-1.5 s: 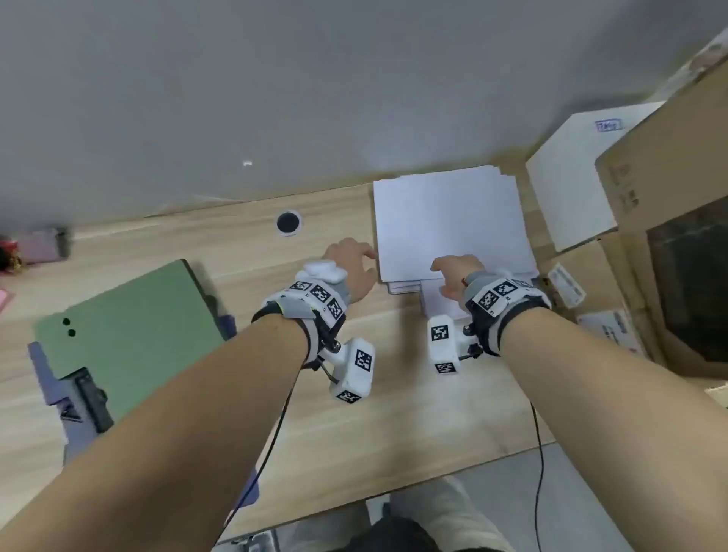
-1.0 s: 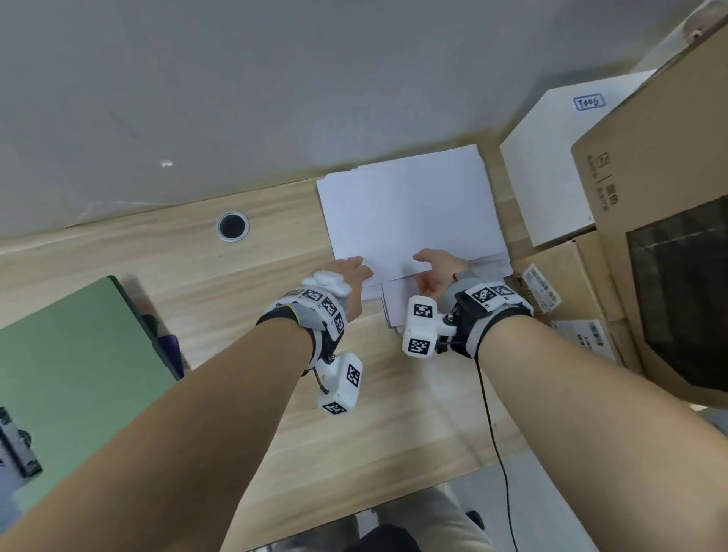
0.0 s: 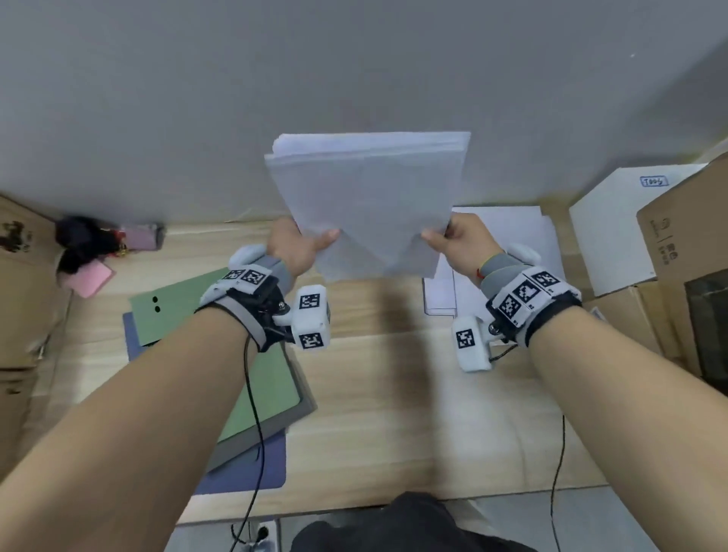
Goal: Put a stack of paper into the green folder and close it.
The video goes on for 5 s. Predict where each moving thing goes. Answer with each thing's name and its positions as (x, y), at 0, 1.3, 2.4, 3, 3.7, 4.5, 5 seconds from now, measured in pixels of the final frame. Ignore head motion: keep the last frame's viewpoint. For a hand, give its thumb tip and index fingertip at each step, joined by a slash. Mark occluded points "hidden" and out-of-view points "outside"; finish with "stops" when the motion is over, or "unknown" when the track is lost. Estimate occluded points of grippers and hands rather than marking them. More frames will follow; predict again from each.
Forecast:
green folder: (216, 347) (216, 347) hidden (206, 337) (368, 341) (353, 344) (358, 419)
stack of white paper: (371, 203) (365, 256) (260, 347) (281, 330) (432, 332) (420, 328) (373, 298)
left hand: (343, 226)/(326, 220) (314, 234)/(317, 242) unknown
right hand: (420, 235)/(416, 239) (390, 246)/(396, 251) (280, 328)/(311, 323) (295, 315)/(328, 318) (457, 328)/(474, 333) (443, 323)/(449, 325) (379, 280)/(372, 282)

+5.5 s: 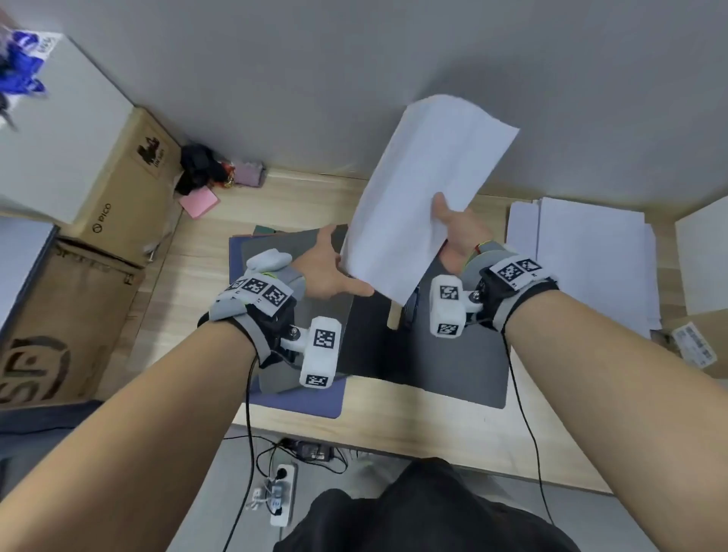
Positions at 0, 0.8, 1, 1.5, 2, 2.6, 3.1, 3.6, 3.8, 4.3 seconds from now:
green folder: (415, 336) (394, 301) (394, 301) (394, 301) (394, 301) (394, 301) (394, 301) (389, 309) (394, 303) (466, 316)
stack of white paper: (421, 193) (470, 318) (471, 318) (468, 319) (458, 317) (456, 322) (460, 321) (460, 321) (460, 321) hidden
left hand: (370, 287)/(333, 225) (394, 295)/(389, 291) (425, 307)/(401, 293) (416, 307)/(411, 301) (417, 308)/(408, 296) (416, 311)/(405, 304) (406, 299)/(380, 273) (331, 254)/(307, 272) (379, 208)/(361, 246) (428, 284)/(418, 281)
right hand: (429, 198)/(421, 202) (508, 308)/(526, 308) (502, 313)/(516, 318) (493, 311)/(515, 315) (480, 312)/(501, 315) (479, 320)/(504, 324) (478, 306)/(479, 300) (400, 304)/(414, 290) (411, 255)/(409, 277) (516, 291)/(521, 296)

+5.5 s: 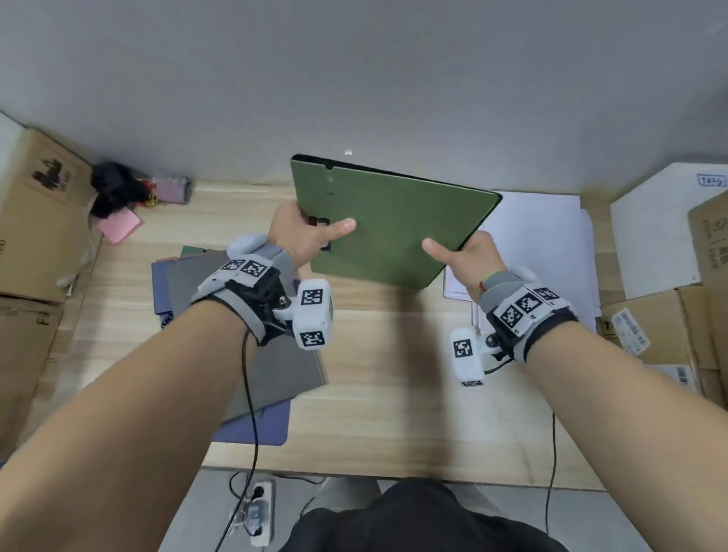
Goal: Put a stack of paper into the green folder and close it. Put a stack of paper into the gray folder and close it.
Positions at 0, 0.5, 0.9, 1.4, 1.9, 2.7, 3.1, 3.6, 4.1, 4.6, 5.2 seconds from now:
green folder: (390, 222) (335, 203) (286, 192) (310, 181) (264, 225) (265, 230) (258, 228) stops
gray folder: (256, 341) (256, 341) (256, 341) (255, 334) (238, 360) (250, 370) stops
dark blue folder: (256, 425) (256, 425) (256, 425) (198, 403) (177, 406) (164, 351) stops
left hand: (355, 222)/(335, 214) (269, 186)/(266, 193) (216, 203)/(217, 235) (252, 287)/(236, 252) (214, 259)/(171, 252) (216, 270)/(183, 273) (214, 272)/(177, 270) (208, 267)/(178, 268) (257, 259)/(242, 264) (408, 281)/(406, 279) (513, 281)/(491, 280)
right hand: (424, 243)/(428, 231) (406, 251)/(410, 248) (353, 245)/(355, 236) (362, 203)/(357, 185) (306, 221)/(309, 218) (302, 240)/(333, 231) (297, 238)/(320, 224) (293, 234)/(320, 221) (297, 279)/(302, 280) (487, 283)/(490, 274) (546, 292)/(541, 275)

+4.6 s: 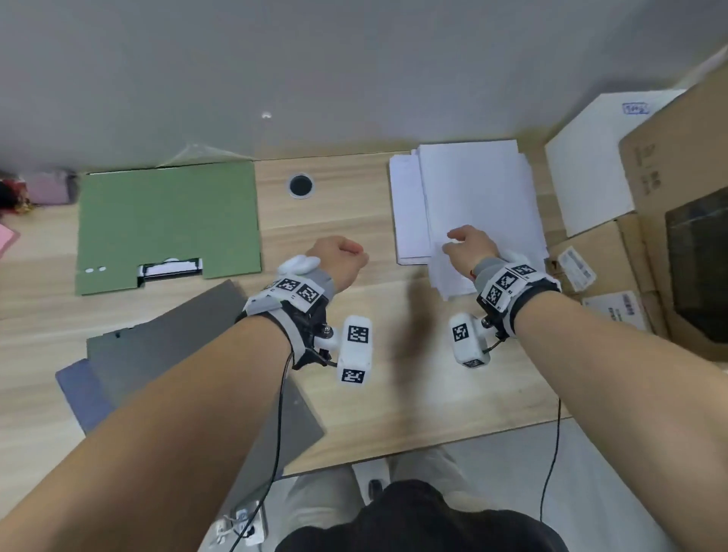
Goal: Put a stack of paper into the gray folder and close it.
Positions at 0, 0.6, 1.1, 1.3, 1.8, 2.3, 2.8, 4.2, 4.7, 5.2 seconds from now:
gray folder: (199, 370) (199, 370) (199, 370) (199, 370) (199, 370) (199, 370) (199, 370) (227, 392) (222, 393) (216, 391)
stack of white paper: (475, 211) (477, 210) (481, 180) (448, 167) (364, 220) (357, 224) (317, 288) (359, 312) (340, 313) (320, 348)
left hand: (366, 255)/(364, 254) (471, 239)/(450, 241) (430, 235)/(430, 214) (382, 232)/(378, 210) (312, 224)/(299, 222) (300, 227)/(293, 235) (244, 285)/(243, 286) (194, 396)/(97, 402) (205, 388)/(156, 415) (226, 382)/(162, 412)
right hand: (448, 245)/(449, 235) (504, 245)/(496, 229) (512, 208)/(548, 194) (482, 201)/(484, 186) (394, 233)/(402, 208) (390, 232)/(396, 228) (342, 283)/(349, 281) (375, 309)/(387, 298) (362, 310)/(367, 297) (336, 337)/(342, 328)

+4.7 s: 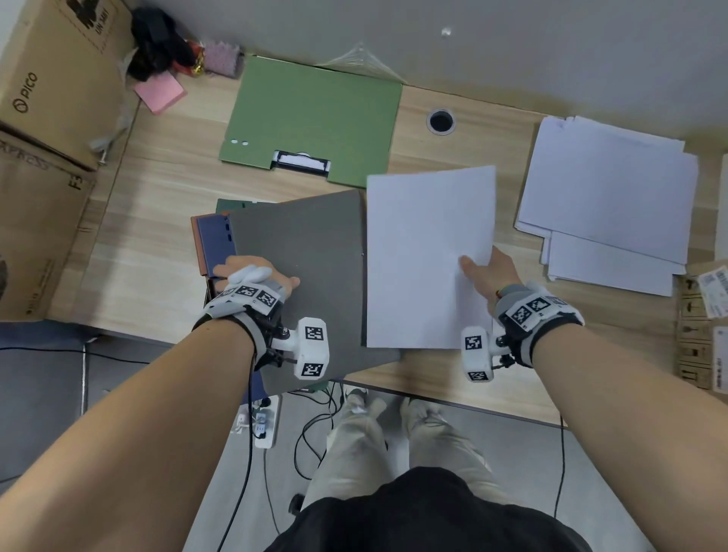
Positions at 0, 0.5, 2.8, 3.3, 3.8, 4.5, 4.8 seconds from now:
gray folder: (309, 287) (303, 284) hidden (447, 224) (441, 262) stops
stack of white paper: (429, 258) (399, 284) (477, 158) (572, 268) (566, 277) (601, 260) (596, 266)
left hand: (298, 276)/(252, 284) (317, 277)/(253, 286) unknown
right hand: (465, 254)/(469, 246) (430, 272)/(434, 269) (525, 178)/(500, 171) (618, 261)/(623, 258) (609, 279)/(606, 272) (658, 270)/(658, 261) (652, 275)/(647, 265)

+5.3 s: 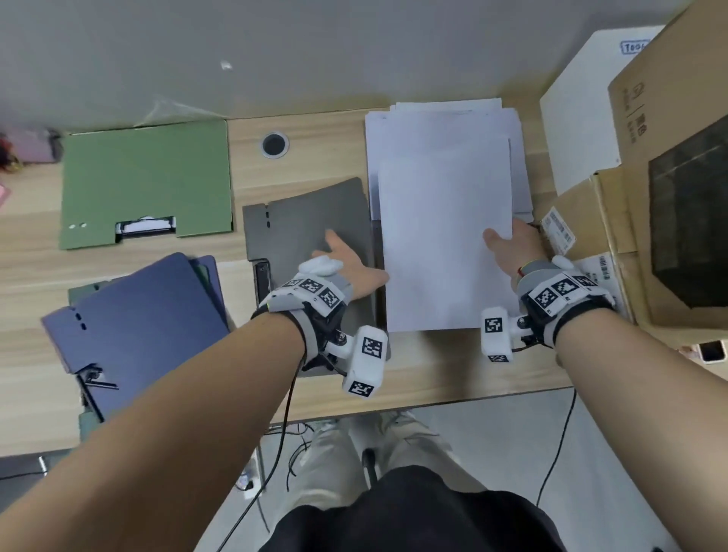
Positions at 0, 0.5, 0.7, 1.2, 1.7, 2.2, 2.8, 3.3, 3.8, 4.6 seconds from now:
gray folder: (315, 267) (227, 287) (227, 298) (242, 298) (244, 287) stops
stack of white paper: (447, 233) (343, 256) (336, 268) (345, 269) (349, 264) (350, 268) (336, 276) (337, 280) (333, 280) (311, 293)
left hand: (386, 273)/(326, 231) (166, 268)/(127, 196) (112, 305)/(120, 256) (182, 300)/(179, 285) (295, 283)/(261, 268) (283, 289)/(273, 284) (282, 290)/(276, 280) (283, 288)/(272, 278) (282, 290)/(268, 288) (237, 286)/(184, 263)
right hand: (489, 229)/(490, 221) (378, 237)/(384, 227) (369, 249)/(382, 239) (370, 253)/(389, 245) (381, 247)/(387, 240) (360, 260)/(391, 264) (345, 271)/(376, 279) (344, 278)/(382, 276) (347, 281)/(381, 282) (301, 268)/(305, 251)

